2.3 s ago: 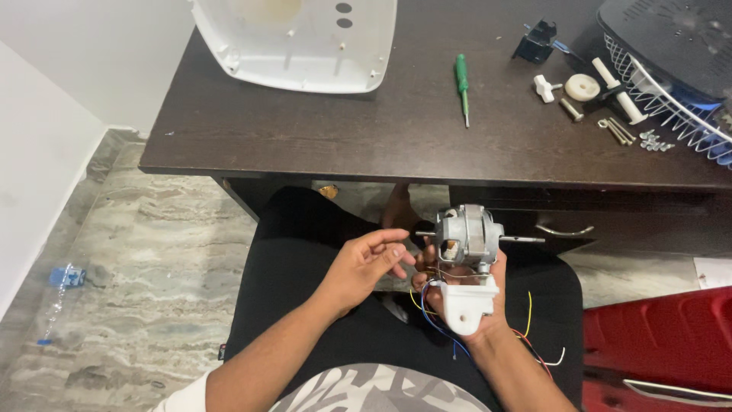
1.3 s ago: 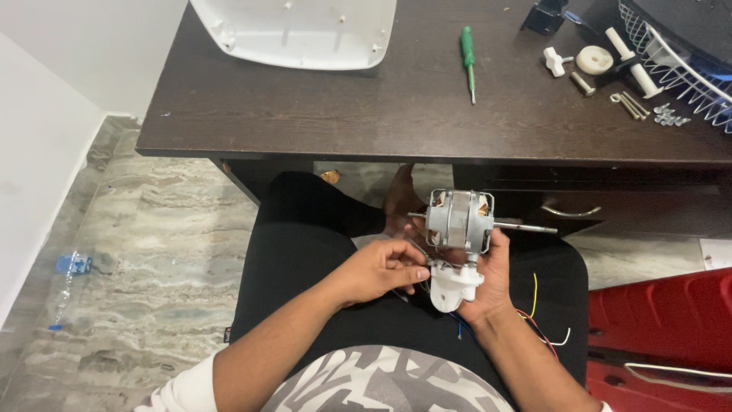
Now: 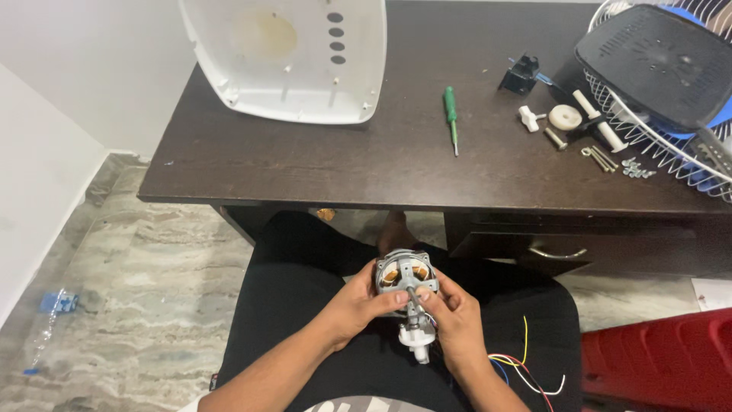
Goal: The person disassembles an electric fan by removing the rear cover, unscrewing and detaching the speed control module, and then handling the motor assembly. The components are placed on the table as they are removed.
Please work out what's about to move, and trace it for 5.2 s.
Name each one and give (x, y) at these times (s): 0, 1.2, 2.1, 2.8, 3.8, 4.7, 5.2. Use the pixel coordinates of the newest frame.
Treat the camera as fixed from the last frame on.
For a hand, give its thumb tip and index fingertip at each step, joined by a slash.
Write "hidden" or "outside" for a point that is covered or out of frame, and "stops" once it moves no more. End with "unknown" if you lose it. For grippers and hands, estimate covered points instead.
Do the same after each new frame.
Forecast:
metal fan motor with white bracket and wires: (406, 284) (373, 273) (375, 270) (381, 292) stops
long thin metal bolt: (599, 160) (604, 166) (612, 187) (419, 278) (415, 280) (411, 277) (409, 276)
left hand: (405, 295)/(404, 268) (358, 269)/(374, 269) (360, 258)/(380, 263) (373, 280)/(385, 274) (378, 279)/(387, 273) stops
right hand: (421, 291)/(418, 268) (611, 189)/(620, 171) (630, 196)/(636, 203) (428, 281)/(436, 271) (419, 288)/(423, 280) (416, 285)/(421, 277) (416, 280)/(417, 274)

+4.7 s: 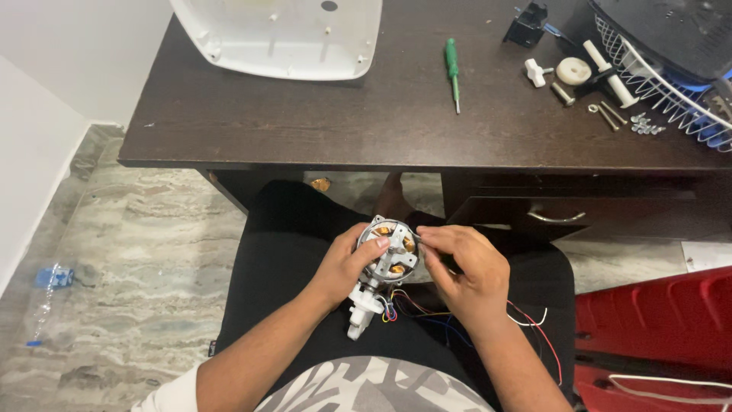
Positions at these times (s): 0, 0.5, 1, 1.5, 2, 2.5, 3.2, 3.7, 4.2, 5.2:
left hand: (384, 241)/(392, 238) (384, 240)/(393, 237) (383, 242)/(391, 241) (384, 240)/(391, 241) (382, 241)/(392, 244) (384, 241)/(392, 244) (383, 240)/(393, 246) (383, 238)/(400, 251) stops
right hand: (422, 246)/(428, 237) (421, 242)/(424, 235) (412, 245)/(430, 236) (419, 242)/(429, 235) (427, 247)/(421, 234) (424, 248)/(421, 236) (428, 246)/(424, 236) (425, 250)/(423, 238) (443, 237)/(435, 228) (421, 249)/(423, 240)

